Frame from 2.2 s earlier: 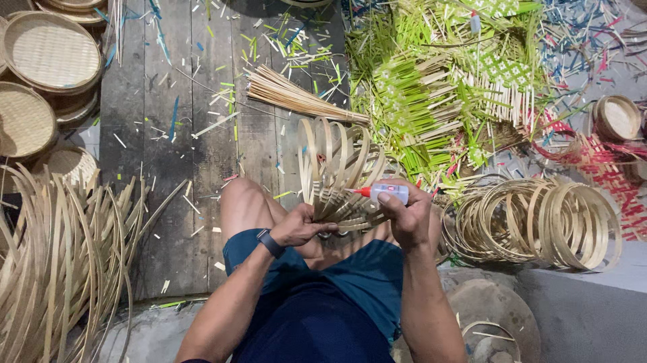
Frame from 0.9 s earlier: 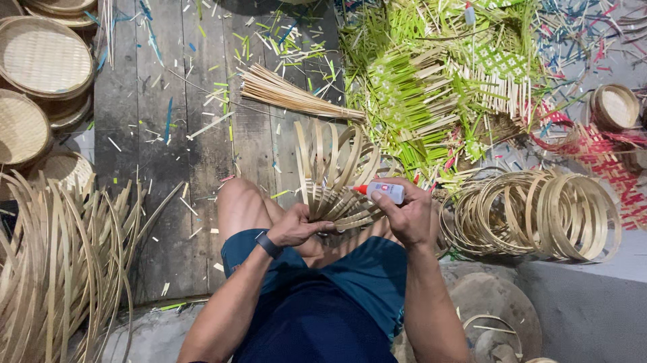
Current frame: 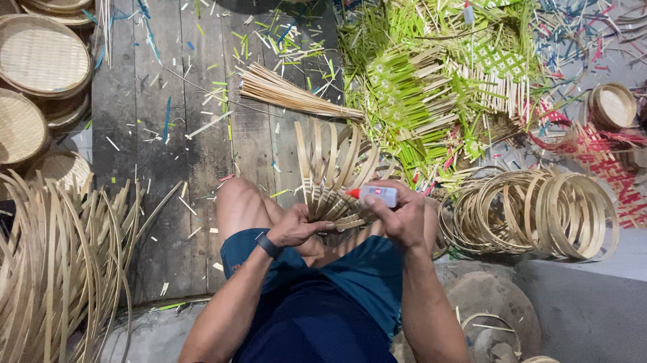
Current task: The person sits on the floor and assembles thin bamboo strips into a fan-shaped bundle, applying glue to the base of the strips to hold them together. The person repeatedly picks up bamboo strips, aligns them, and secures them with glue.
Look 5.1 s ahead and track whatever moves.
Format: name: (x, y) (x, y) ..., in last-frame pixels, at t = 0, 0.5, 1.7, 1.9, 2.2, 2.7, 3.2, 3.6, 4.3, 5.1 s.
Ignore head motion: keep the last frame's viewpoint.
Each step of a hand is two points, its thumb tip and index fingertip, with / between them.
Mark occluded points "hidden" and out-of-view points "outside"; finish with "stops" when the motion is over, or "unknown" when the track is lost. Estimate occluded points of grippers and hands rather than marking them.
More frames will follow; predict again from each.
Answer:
bundle of bamboo hoops: (341, 177) (340, 175) (337, 172) (336, 171) (336, 173) (337, 172) (336, 171) (336, 169) (335, 166) (327, 162)
glue bottle with red cap: (375, 196) (381, 202) (397, 197) (397, 199) (389, 199) (398, 202) (402, 201) (398, 207) (407, 208) (438, 207)
left hand: (330, 226)/(336, 215) (329, 223)/(335, 215) (331, 220)/(336, 215) (331, 219)/(334, 214) (331, 221)/(337, 213) (331, 220)/(336, 212) (331, 220)/(334, 215) (331, 215)/(334, 210) (331, 211)/(334, 207) (325, 211)/(329, 202)
right hand: (369, 198)/(369, 187) (375, 203)/(375, 191) (393, 199)/(388, 190) (394, 200)/(391, 190) (384, 202)/(383, 190) (394, 202)/(391, 194) (397, 204)/(392, 194) (392, 210)/(391, 198) (404, 210)/(402, 199) (435, 222)/(443, 198)

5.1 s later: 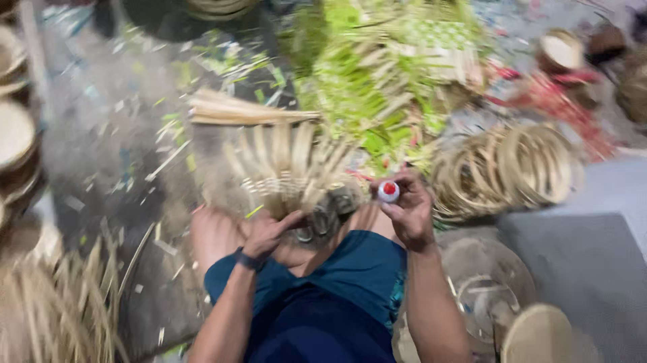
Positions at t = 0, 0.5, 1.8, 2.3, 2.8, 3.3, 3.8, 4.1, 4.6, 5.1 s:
bundle of bamboo hoops: (285, 171) (303, 165) (359, 144) (451, 93) (523, 81) (567, 158) (569, 154) (539, 156) stops
glue bottle with red cap: (388, 191) outside hidden hidden hidden hidden hidden hidden hidden hidden
left hand: (294, 219)/(297, 210) (308, 209)/(311, 203) (358, 166)/(369, 158) (278, 200)/(273, 193) (268, 215)/(257, 206) (276, 216)/(269, 209) (273, 207)/(261, 199) (263, 207)/(240, 187) (263, 210)/(242, 180) (281, 238)/(245, 199)
right hand: (388, 206)/(391, 181) (625, 232)/outside (353, 204)/(345, 192) (419, 132)/(414, 123) (473, 110)/(470, 102) (508, 175)/(518, 176) (516, 173)/(529, 168) (469, 158)/(476, 153) (406, 159)/(413, 148) (405, 90)/(430, 84)

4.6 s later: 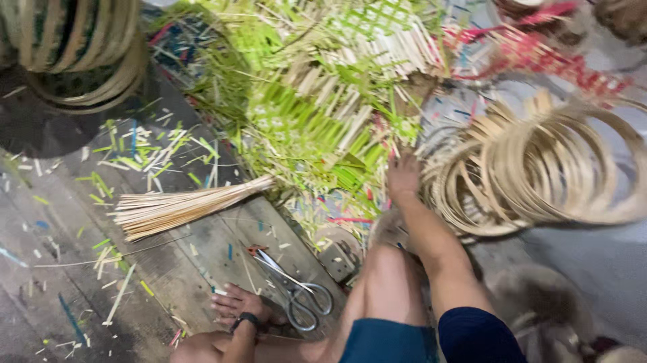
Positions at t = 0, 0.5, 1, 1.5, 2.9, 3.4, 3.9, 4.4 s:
straw hand broom: hidden (417, 113) (419, 133) (413, 129) (449, 176) (322, 225) (332, 69) (349, 104)
pile of green woven bamboo scraps: (318, 96) (318, 96) (318, 96) (318, 96) (318, 96) (318, 96) outside outside
red woven bamboo scrap: (551, 61) (551, 61) (551, 61) (551, 61) (497, 69) (458, 91) stops
left hand: (254, 295)/(217, 277) (286, 316)/(230, 291) (247, 294)/(223, 281) (271, 311)/(227, 291) (267, 299)/(234, 283) (254, 294)/(229, 284) (243, 293)/(221, 281) (267, 306)/(239, 291)
right hand: (393, 173)/(395, 155) (363, 103)/(390, 85) (402, 171)/(431, 157) (399, 173)/(426, 158) (464, 247)/(472, 208) (328, 275)/(341, 245) (332, 98)/(344, 95) (361, 137)/(362, 126)

